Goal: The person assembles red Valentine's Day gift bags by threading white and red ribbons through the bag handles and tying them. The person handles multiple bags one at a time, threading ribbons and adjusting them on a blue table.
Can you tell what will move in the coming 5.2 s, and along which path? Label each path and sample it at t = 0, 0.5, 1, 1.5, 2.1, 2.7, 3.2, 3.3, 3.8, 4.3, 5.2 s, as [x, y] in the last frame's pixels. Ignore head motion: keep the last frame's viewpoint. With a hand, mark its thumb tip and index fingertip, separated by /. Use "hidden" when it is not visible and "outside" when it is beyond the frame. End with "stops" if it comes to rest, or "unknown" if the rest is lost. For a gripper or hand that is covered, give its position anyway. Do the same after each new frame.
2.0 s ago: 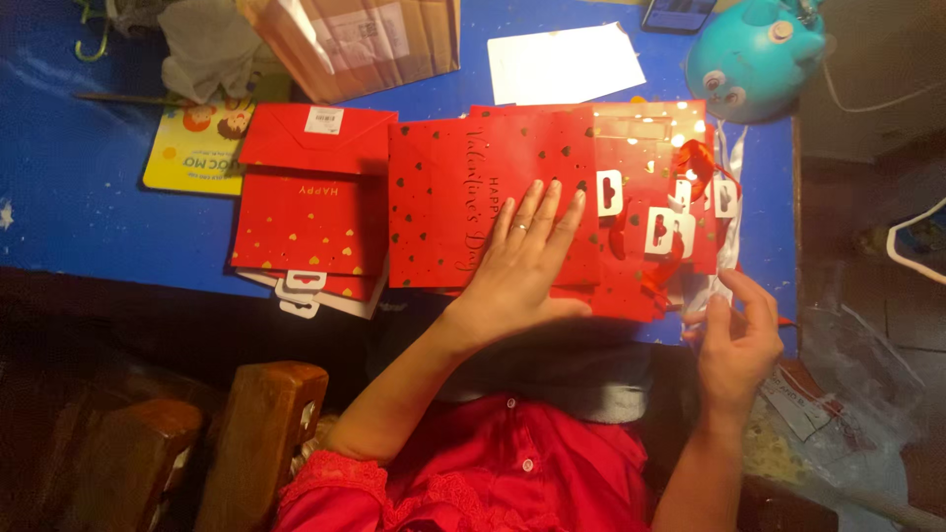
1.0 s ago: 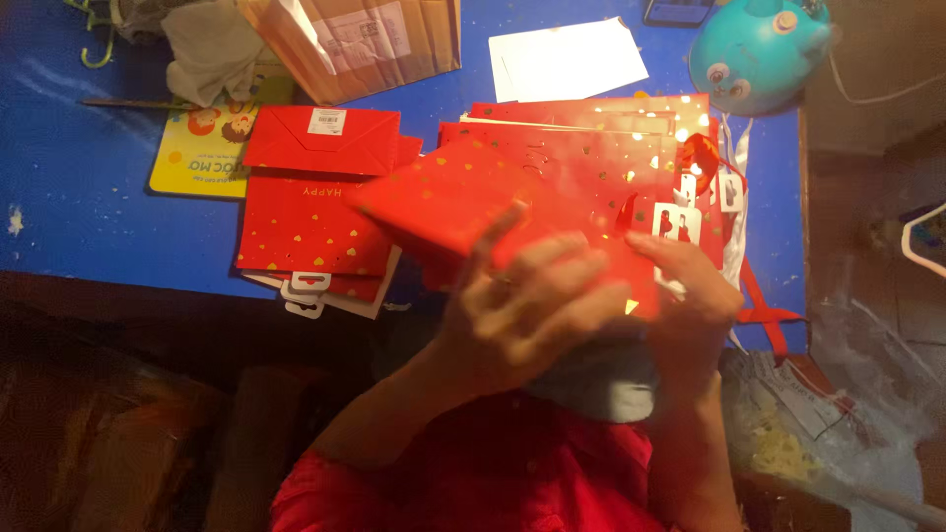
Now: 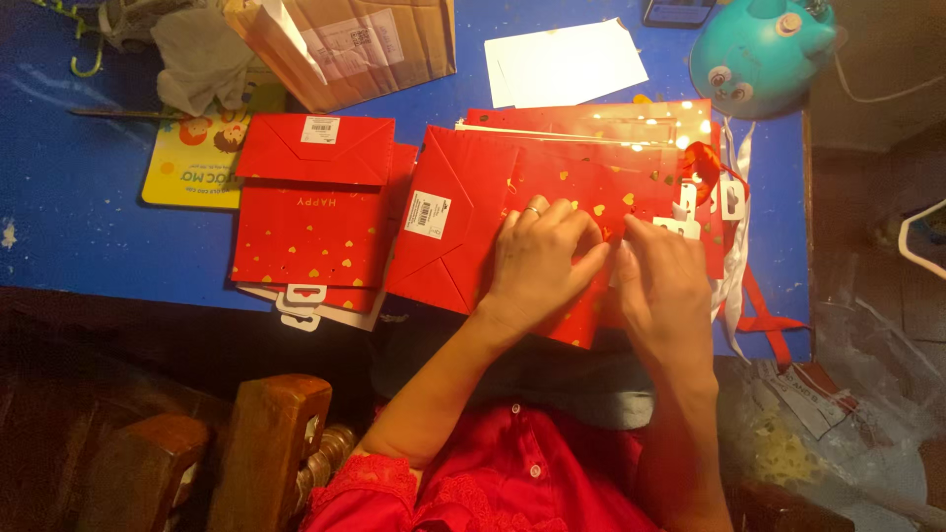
red satin ribbon: [609, 233] [575, 223] [575, 217] [579, 227] [588, 238] [579, 247] stops
left hand: [605, 250]/[588, 241] [575, 227]/[565, 230] [572, 224]/[567, 230] [585, 240]/[580, 224] [588, 248]/[589, 233] [575, 247]/[572, 239] [571, 240]/[566, 239] [565, 235]/[558, 233] [583, 247]/[580, 235] [571, 240]/[565, 240] [572, 239]/[569, 237]
right hand: [624, 252]/[631, 218] [619, 232]/[613, 204] [592, 243]/[599, 216] [590, 248]/[599, 226] [607, 247]/[604, 249] [602, 251]/[599, 249] stops

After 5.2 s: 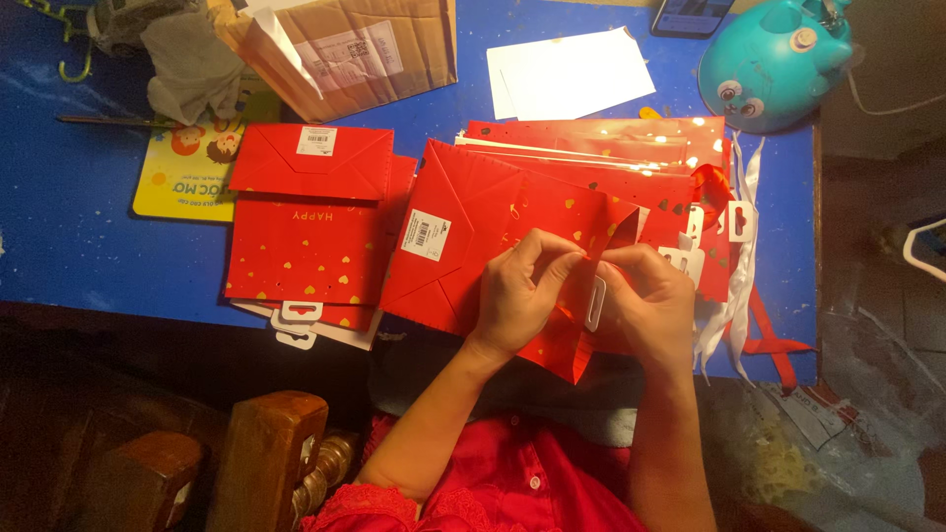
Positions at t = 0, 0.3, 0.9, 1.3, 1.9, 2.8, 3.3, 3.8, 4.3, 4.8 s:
red satin ribbon: [579, 256] [573, 254] [575, 256] [565, 251] [568, 248] [550, 242] [546, 267] [554, 263] [540, 273] [549, 278]
left hand: [575, 255]/[571, 253] [569, 244]/[563, 242] [569, 248]/[559, 250] [587, 266]/[575, 237] [557, 238]/[559, 240] [563, 241]/[558, 243] [582, 257]/[569, 251] [584, 264]/[573, 242] [573, 251]/[560, 249] [585, 262]/[582, 254]

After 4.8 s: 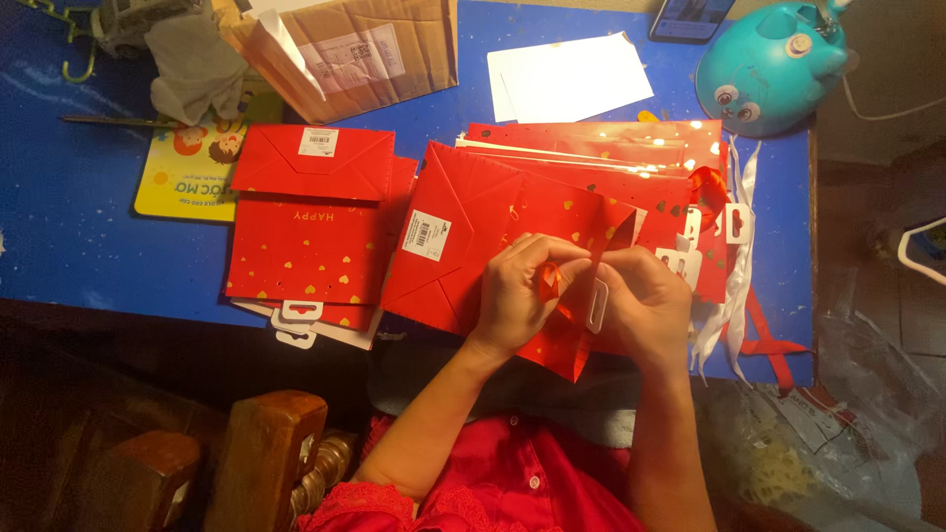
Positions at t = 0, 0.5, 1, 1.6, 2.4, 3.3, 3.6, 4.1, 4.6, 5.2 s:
red Valentine's gift bag with gold hearts: [508, 256] [509, 256] [507, 256] [509, 255] [512, 258] [499, 225] [493, 212] [494, 213] [499, 214] [502, 216]
red satin ribbon: [548, 279] [550, 280] [549, 281] [554, 290] [493, 299] [429, 287] [423, 301] stops
left hand: [583, 263]/[581, 255] [581, 265]/[576, 257] [580, 262]/[571, 258] [580, 270]/[586, 250] [405, 213]/[399, 205] [554, 295]/[547, 285] [560, 267]/[546, 254] [578, 278]/[570, 263] [560, 277]/[553, 265] [566, 274]/[566, 273]
right hand: [599, 266]/[598, 262] [599, 265]/[600, 264] [596, 271]/[596, 261] [600, 270]/[598, 262] [600, 263]/[601, 255] [588, 275]/[588, 251] [574, 274]/[573, 229] [584, 273]/[582, 258] [586, 273]/[589, 265] [597, 273]/[605, 266]

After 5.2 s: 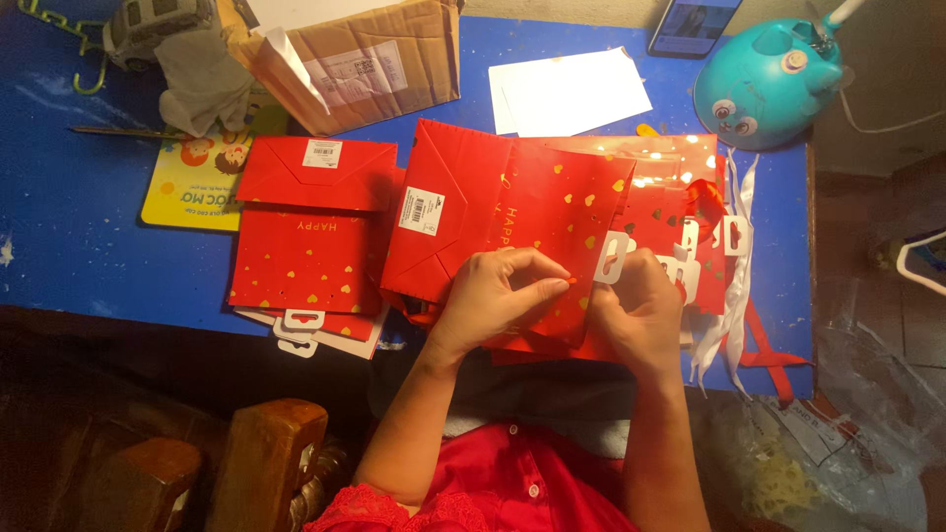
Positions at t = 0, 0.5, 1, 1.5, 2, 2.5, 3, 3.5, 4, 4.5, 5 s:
red satin ribbon: [420, 315] [425, 315] [423, 315] [422, 315] [420, 316] [567, 283] [577, 284] [642, 296] [620, 311] [614, 289] [639, 294]
left hand: [565, 284]/[566, 283] [566, 288]/[560, 278] [565, 286]/[560, 279] [555, 274]/[551, 271] [558, 288]/[552, 281] stops
right hand: [597, 283]/[605, 277] [597, 279]/[604, 269] [597, 270]/[599, 268] [585, 284]/[587, 260] [589, 280]/[588, 273] [589, 277]/[594, 260] [614, 269]/[618, 270] [593, 286]/[598, 271] [591, 283]/[590, 273] [585, 283]/[590, 264] [621, 260]/[624, 256]

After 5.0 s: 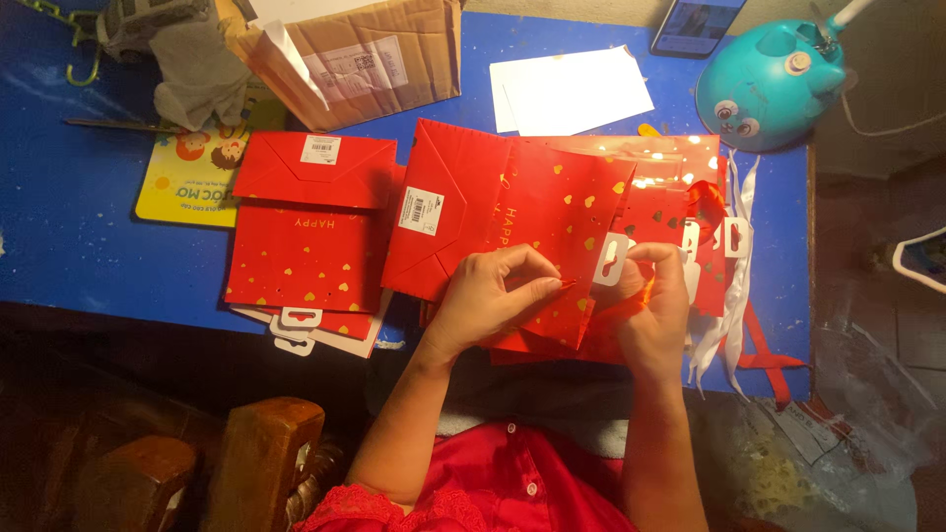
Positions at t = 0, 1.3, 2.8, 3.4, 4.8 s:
red satin ribbon: [639, 296] [640, 334] [604, 383] [600, 385] [590, 388]
right hand: [620, 261]/[624, 257] [584, 286]/[589, 271] [578, 286]/[577, 272] [587, 280]/[591, 269] [586, 284]/[587, 270]

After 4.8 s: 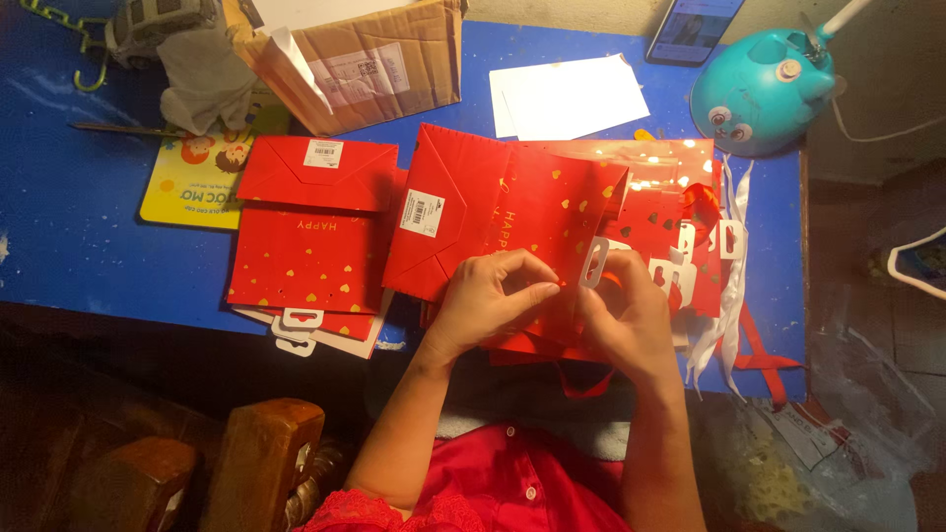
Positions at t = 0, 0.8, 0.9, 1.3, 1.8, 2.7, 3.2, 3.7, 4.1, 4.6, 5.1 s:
red satin ribbon: [588, 389] [585, 375] [585, 375] [588, 379] [590, 380] [590, 365] stops

